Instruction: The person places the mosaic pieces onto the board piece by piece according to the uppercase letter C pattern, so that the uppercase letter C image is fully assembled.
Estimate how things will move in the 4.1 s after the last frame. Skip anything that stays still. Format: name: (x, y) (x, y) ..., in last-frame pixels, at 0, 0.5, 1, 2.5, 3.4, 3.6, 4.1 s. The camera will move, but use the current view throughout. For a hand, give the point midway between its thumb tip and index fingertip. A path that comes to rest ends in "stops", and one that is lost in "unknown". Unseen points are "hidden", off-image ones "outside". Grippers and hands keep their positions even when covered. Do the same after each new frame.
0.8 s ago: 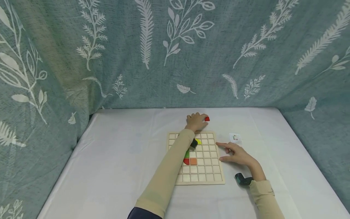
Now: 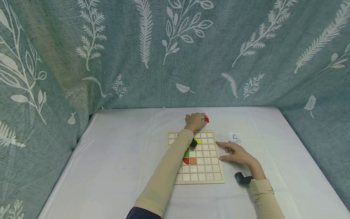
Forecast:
red quarter-circle mosaic piece: (207, 120) (205, 122) (204, 123) (205, 140) (202, 152) (201, 154) (200, 156)
left hand: (199, 120) (197, 121) (198, 123) (198, 139) (195, 151) (195, 153) (194, 154)

